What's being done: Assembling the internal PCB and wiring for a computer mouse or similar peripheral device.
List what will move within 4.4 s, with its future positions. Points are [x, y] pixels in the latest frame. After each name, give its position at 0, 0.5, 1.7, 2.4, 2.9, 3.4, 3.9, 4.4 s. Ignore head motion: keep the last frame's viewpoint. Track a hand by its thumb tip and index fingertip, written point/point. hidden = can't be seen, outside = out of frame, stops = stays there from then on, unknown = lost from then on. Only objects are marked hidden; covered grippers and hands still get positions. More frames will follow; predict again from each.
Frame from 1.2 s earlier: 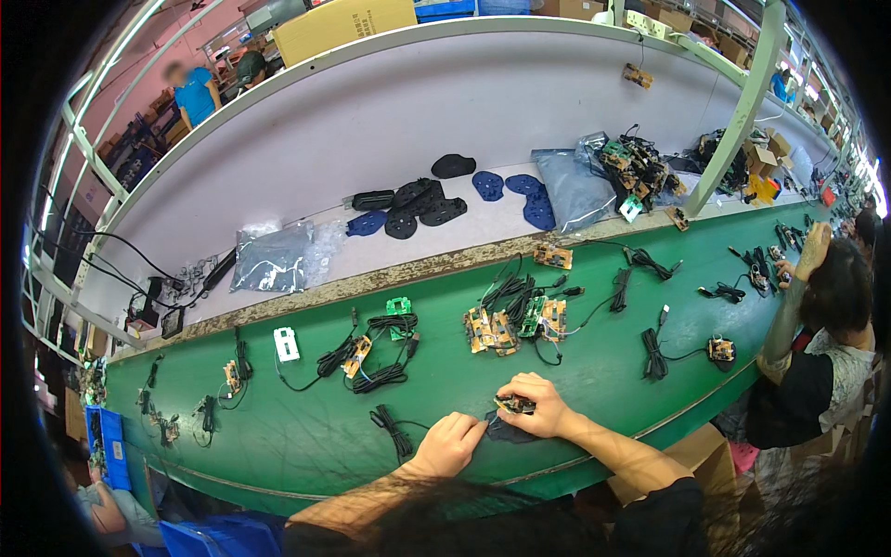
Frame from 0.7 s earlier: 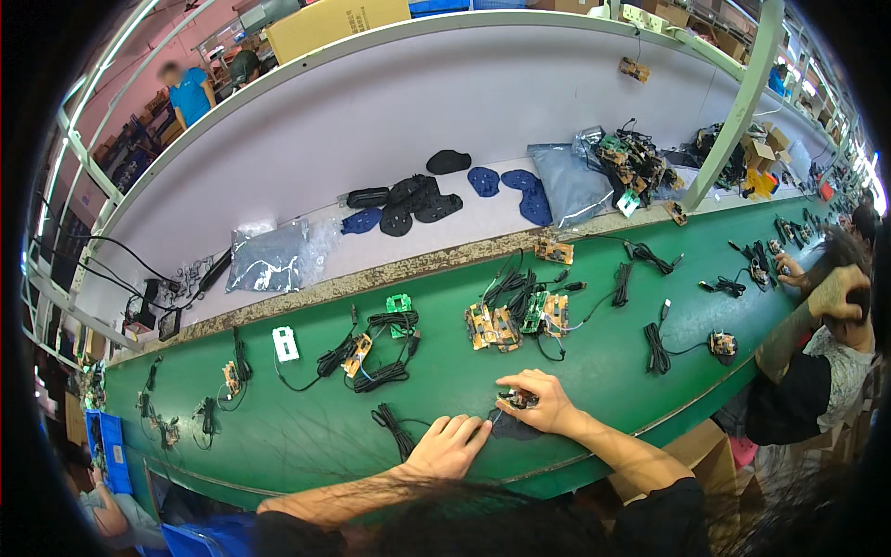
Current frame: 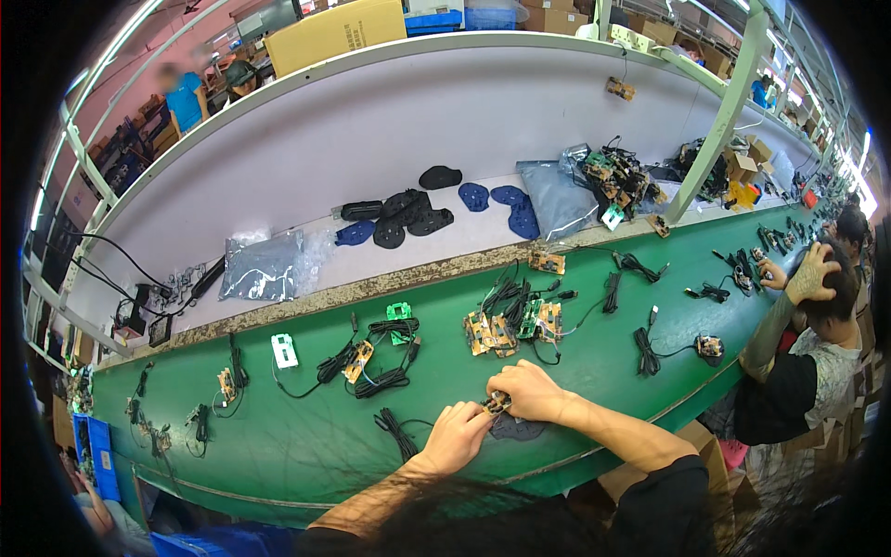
orange mouse circuit board with scroll wheel and black USB cable: [498, 402] [511, 407] [514, 411] [522, 410] [523, 413] [518, 414] [515, 416] [549, 409]
dark plastic mouse base shell: [517, 426] [515, 427] [518, 424] [528, 423] [531, 426] [524, 427] [520, 428] [553, 418]
left hand: [487, 426]/[496, 415] [489, 425]/[493, 413] [513, 436]/[508, 410] [512, 438]/[505, 413] [512, 434]/[507, 407] [509, 434]/[506, 414] [514, 434]/[511, 413] [472, 434]/[468, 404]
right hand: [499, 400]/[491, 392] [509, 423]/[506, 399] [523, 436]/[513, 414] [538, 422]/[529, 404] [531, 415]/[533, 402] [538, 423]/[528, 403] [531, 428]/[533, 402] [562, 417]/[571, 393]

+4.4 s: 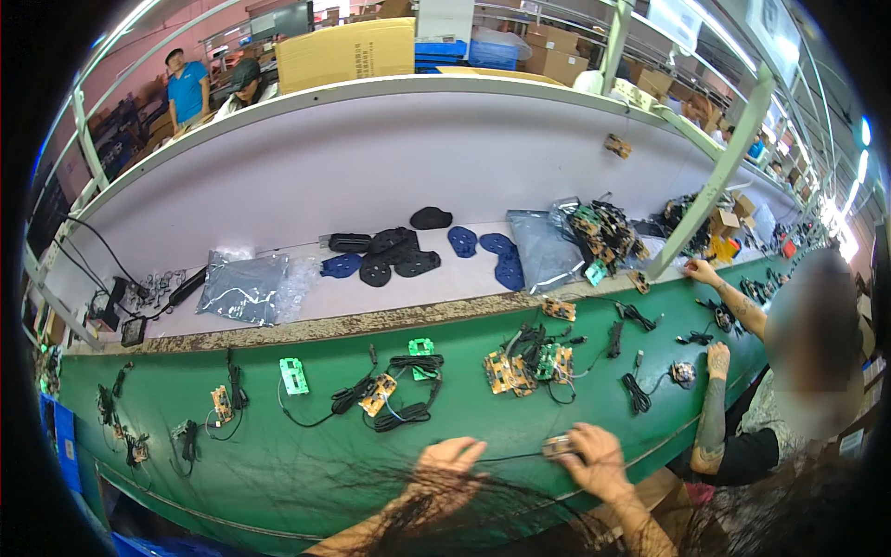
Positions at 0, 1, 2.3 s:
orange mouse circuit board with scroll wheel and black USB cable: [560, 447] hidden [638, 430]
dark plastic mouse base shell: [564, 455] hidden [639, 438]
dark plastic mouse base shell: hidden [385, 434] [409, 454]
orange and green circuit board with black USB cable: [377, 394] [347, 368] [356, 368]
left hand: [480, 474]/[477, 445] [443, 498]/[444, 466] [404, 477]/[391, 436]
right hand: [564, 456]/[572, 433] [378, 397]/[356, 390] [419, 466]/[424, 469]

